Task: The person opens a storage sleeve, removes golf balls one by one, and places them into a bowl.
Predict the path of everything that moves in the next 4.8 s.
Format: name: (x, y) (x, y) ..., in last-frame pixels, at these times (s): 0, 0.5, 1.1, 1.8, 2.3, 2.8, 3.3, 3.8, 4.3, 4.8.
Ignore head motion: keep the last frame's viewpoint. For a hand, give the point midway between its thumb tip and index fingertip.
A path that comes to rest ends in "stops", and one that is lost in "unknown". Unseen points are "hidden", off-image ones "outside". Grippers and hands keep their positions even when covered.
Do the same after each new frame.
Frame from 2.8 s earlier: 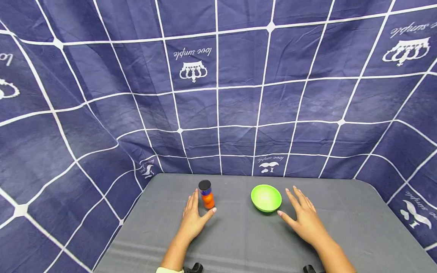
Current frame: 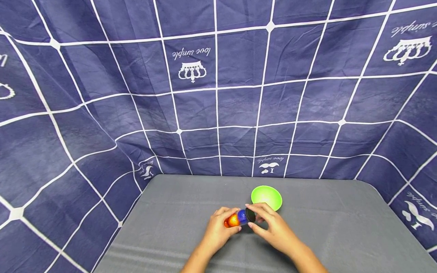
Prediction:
clear plastic tube: (237, 219) (238, 222) (238, 222) (234, 218) (231, 216) (227, 212) stops
black tube cap: (250, 215) (251, 220) (252, 220) (256, 216) (263, 209) (276, 203) (285, 202) (288, 211) (285, 217) (285, 219)
blue golf ball: (243, 217) (244, 220) (245, 221) (241, 216) (237, 211) (232, 207) stops
orange golf ball: (234, 221) (234, 223) (235, 223) (232, 220) (229, 217) (226, 213) stops
orange golf ball: (227, 223) (228, 225) (227, 225) (224, 223) (223, 220) stops
left hand: (238, 223) (239, 226) (239, 227) (236, 223) (233, 219) (229, 214) stops
right hand: (246, 219) (248, 224) (248, 225) (251, 221) (260, 212) (272, 205) (283, 206) (286, 213) (282, 221) (281, 223)

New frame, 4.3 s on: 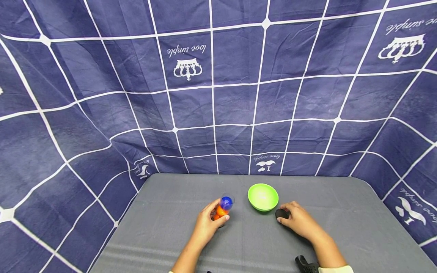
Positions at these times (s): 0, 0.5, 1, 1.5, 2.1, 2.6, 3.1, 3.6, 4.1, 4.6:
clear plastic tube: (222, 209) (222, 209) (222, 209) (223, 209) (227, 209) (232, 211) stops
blue golf ball: (226, 202) (227, 203) (226, 203) (227, 203) (233, 204) (237, 207) (241, 212) stops
orange golf ball: (221, 210) (222, 210) (222, 210) (222, 210) (225, 211) (228, 212) (231, 216) (231, 217) (231, 214) (230, 213)
left hand: (223, 210) (223, 212) (223, 211) (223, 211) (228, 212) (232, 214) (235, 217) (233, 218) stops
right hand: (278, 218) (277, 220) (281, 213) (277, 205) (264, 206) (254, 209) (248, 212) (246, 215) stops

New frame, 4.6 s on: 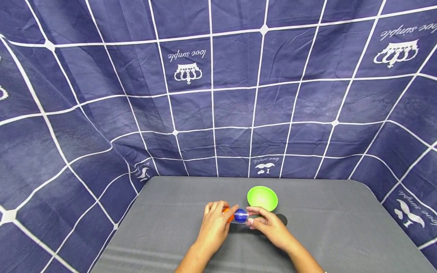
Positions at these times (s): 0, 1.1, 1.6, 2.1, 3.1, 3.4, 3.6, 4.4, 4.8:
clear plastic tube: (234, 215) (235, 214) (235, 214) (234, 214) (230, 214) (228, 213) (227, 212) stops
blue golf ball: (240, 216) (248, 216) (248, 215) (248, 215) (252, 212) (254, 210) (257, 207) (262, 203) (261, 204)
orange golf ball: hidden (227, 210) (226, 210) (225, 210) (221, 216) (220, 217) stops
right hand: (247, 219) (247, 218) (247, 218) (248, 217) (252, 213) (253, 212) (255, 209) (260, 205) (259, 206)

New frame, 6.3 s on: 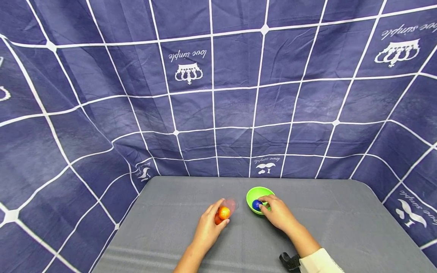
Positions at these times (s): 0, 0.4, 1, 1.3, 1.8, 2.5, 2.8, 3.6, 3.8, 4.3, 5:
orange golf ball: (224, 212) (222, 212) (222, 208) (223, 208) (224, 210) (226, 211) (225, 208) (243, 213) stops
orange golf ball: (218, 219) (216, 219) (216, 215) (216, 215) (216, 211) (218, 208) (222, 209) (231, 213) stops
right hand: (257, 206) (262, 204) (261, 202) (258, 203) (253, 208) (246, 212) stops

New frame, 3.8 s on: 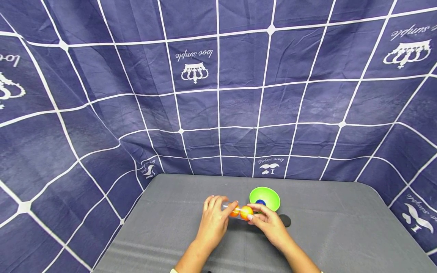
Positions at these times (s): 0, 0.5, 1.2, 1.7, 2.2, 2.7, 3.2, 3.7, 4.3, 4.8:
clear plastic tube: (235, 211) (235, 211) (235, 211) (235, 212) (231, 211) (226, 210) (220, 210) stops
orange golf ball: (247, 213) (247, 213) (248, 212) (250, 211) (256, 206) (262, 203) (265, 204) (263, 205) (263, 206) (259, 206)
orange golf ball: (235, 212) (235, 212) (235, 211) (234, 211) (231, 210) (221, 213) (216, 215) stops
left hand: (229, 212) (229, 212) (229, 213) (230, 213) (227, 214) (226, 212) (223, 211) stops
right hand: (246, 215) (247, 214) (248, 214) (249, 213) (256, 208) (262, 205) (264, 207) (262, 208) stops

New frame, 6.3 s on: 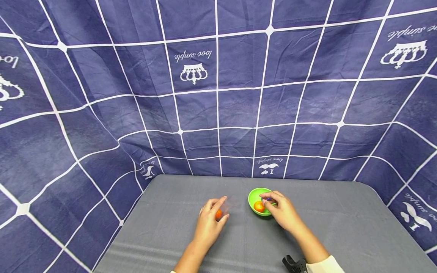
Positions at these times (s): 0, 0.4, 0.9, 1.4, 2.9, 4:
clear plastic tube: (223, 209) (227, 208) (234, 209) (235, 210) (234, 211) (226, 211)
orange golf ball: (218, 215) (217, 208) (220, 208) hidden (249, 212) (265, 204)
right hand: (261, 202) (256, 206) (252, 210) (248, 214) (248, 214) (265, 207)

